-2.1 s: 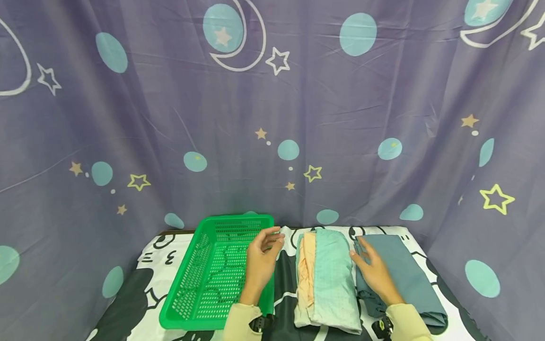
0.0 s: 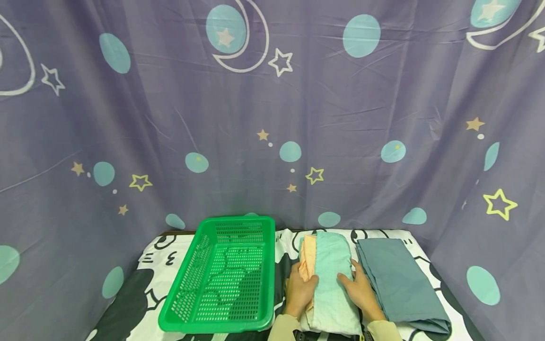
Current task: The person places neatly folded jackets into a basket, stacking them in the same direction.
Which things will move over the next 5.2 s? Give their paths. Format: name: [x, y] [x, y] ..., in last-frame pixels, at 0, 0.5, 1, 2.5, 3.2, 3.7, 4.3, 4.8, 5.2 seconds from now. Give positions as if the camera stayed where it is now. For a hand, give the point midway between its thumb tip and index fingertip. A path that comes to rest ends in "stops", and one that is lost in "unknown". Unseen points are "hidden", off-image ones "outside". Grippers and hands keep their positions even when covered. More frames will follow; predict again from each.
folded mint and peach jacket: [328, 280] [328, 281] [327, 280] [328, 278] [325, 274] [320, 269] [310, 263] [301, 258] [291, 255]
left hand: [302, 268] [303, 268] [306, 270] [305, 258] [303, 250] [298, 245] [290, 237] [282, 231] [272, 227]
right hand: [340, 265] [340, 268] [338, 268] [339, 257] [339, 250] [334, 244] [326, 237] [320, 232] [311, 230]

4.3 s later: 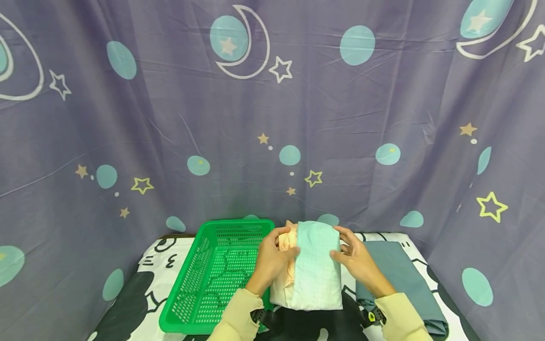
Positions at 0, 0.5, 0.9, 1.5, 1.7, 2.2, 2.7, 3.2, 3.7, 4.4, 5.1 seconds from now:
folded mint and peach jacket: [309, 263] [301, 258] [291, 255] [268, 253] [261, 253] [248, 254] [238, 259] [236, 260] [236, 257] [237, 260] [236, 275]
left hand: [289, 238] [282, 232] [272, 229] [249, 227] [242, 227] [228, 227] [220, 233] [220, 234] [222, 231] [223, 236] [223, 250]
right hand: [325, 238] [319, 234] [310, 231] [288, 228] [281, 227] [267, 228] [257, 236] [254, 236] [251, 227] [249, 236] [249, 253]

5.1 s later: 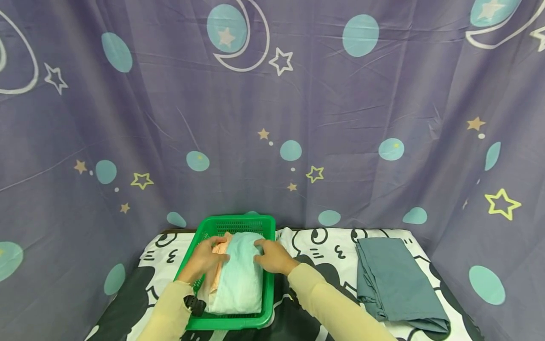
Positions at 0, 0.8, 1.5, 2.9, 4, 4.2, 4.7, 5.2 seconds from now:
left hand: [222, 247] [225, 263] [222, 273] [302, 256] [352, 283] [358, 283] [364, 280] [366, 276]
right hand: [249, 250] [246, 266] [249, 277] [325, 253] [404, 264] [413, 269] [423, 276] [417, 278]

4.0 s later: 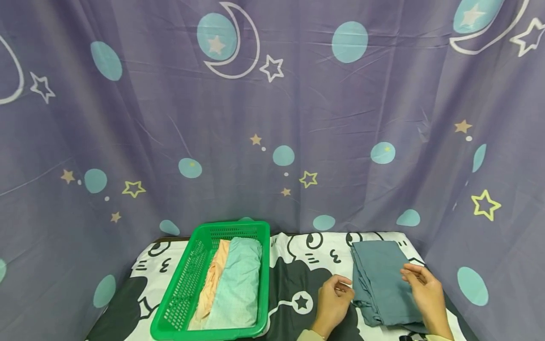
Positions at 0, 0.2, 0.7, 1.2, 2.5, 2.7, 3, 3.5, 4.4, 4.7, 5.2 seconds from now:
folded blue-gray jacket: [392, 284] [392, 284] [392, 284] [391, 285] [387, 285] [387, 286] [385, 286] [382, 285] [366, 279] [357, 277] [347, 271]
left hand: [347, 288] [353, 287] [359, 284] [361, 280] [358, 278] [357, 279] [356, 279] [352, 279] [336, 270] [327, 267] [317, 260]
right hand: [398, 267] [407, 272] [417, 278] [411, 280] [398, 273] [398, 272] [396, 272] [392, 272] [379, 267] [370, 265] [361, 259]

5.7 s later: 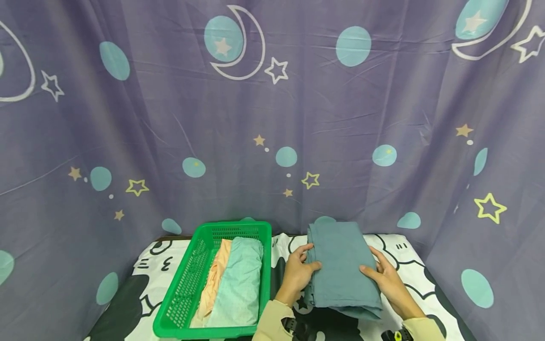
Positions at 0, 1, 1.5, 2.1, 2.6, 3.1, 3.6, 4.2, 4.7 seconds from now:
folded blue-gray jacket: [341, 266] [330, 264] [320, 263] [307, 261] [293, 261] [277, 263] [264, 264] [248, 266] [240, 266]
left hand: [312, 253] [300, 251] [290, 249] [277, 245] [263, 244] [248, 248] [235, 248] [220, 250] [214, 250]
right hand: [356, 255] [345, 252] [337, 251] [325, 250] [313, 252] [300, 255] [286, 255] [272, 259] [264, 259]

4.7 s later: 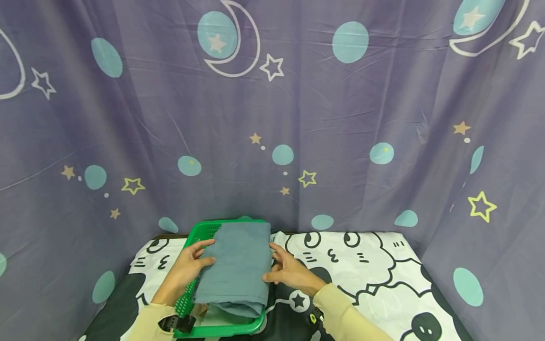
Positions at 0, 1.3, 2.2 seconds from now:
left hand: [209, 249] [208, 257] [217, 268]
right hand: [259, 258] [243, 270] [243, 268]

